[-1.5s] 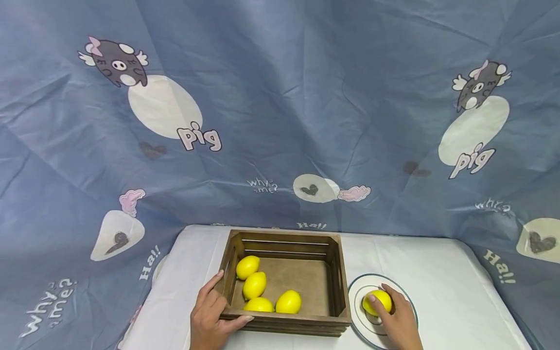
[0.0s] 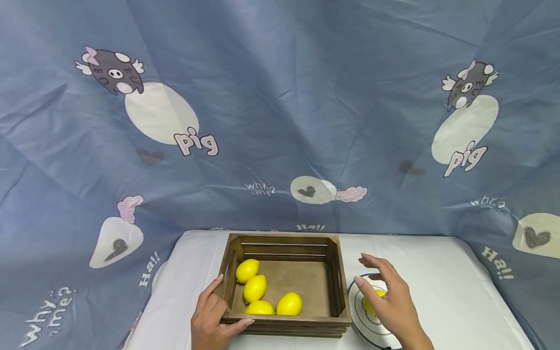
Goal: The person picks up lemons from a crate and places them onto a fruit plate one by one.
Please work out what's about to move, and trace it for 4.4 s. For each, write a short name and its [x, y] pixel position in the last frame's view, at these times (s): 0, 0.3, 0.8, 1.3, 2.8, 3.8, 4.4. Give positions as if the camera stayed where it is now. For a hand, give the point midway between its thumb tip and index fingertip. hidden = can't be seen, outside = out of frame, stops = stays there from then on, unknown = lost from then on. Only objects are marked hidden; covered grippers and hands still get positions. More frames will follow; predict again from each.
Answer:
right hand: [352, 265] [334, 265] [292, 279] [258, 289] [261, 286] [279, 305] [282, 311]

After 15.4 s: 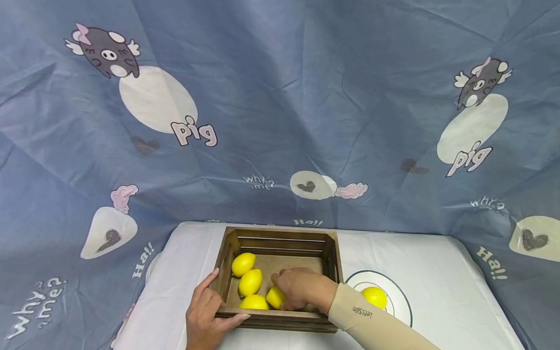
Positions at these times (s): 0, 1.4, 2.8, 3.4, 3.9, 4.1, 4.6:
yellow lemon: [277, 297] [272, 290] stops
right hand: [274, 299] [266, 293] stops

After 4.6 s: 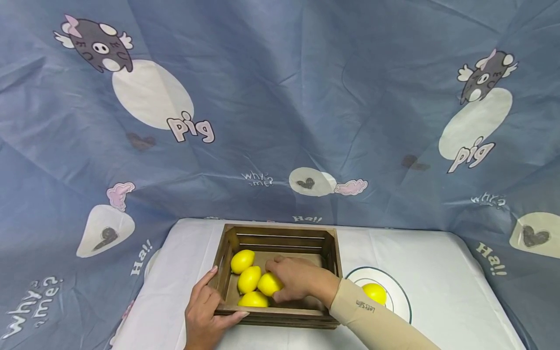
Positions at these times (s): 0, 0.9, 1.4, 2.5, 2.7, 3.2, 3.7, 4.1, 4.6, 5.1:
yellow lemon: [270, 284] [271, 283] [272, 277] [276, 268] [279, 266] [295, 275] [318, 291] [346, 288] [366, 294] [373, 303]
right hand: [265, 286] [265, 285] [264, 278] [266, 268] [270, 266] [286, 278] [306, 292] [333, 286] [353, 291] [364, 301]

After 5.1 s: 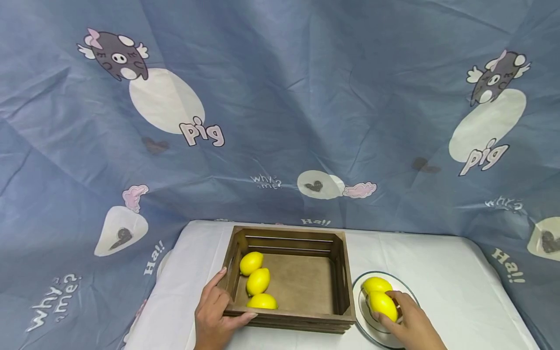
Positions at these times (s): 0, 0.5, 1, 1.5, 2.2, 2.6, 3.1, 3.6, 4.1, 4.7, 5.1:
right hand: [374, 305] [378, 311] [377, 312] [377, 313] [376, 297] [360, 275] [333, 269] [308, 261] [289, 279] [291, 291] [284, 284]

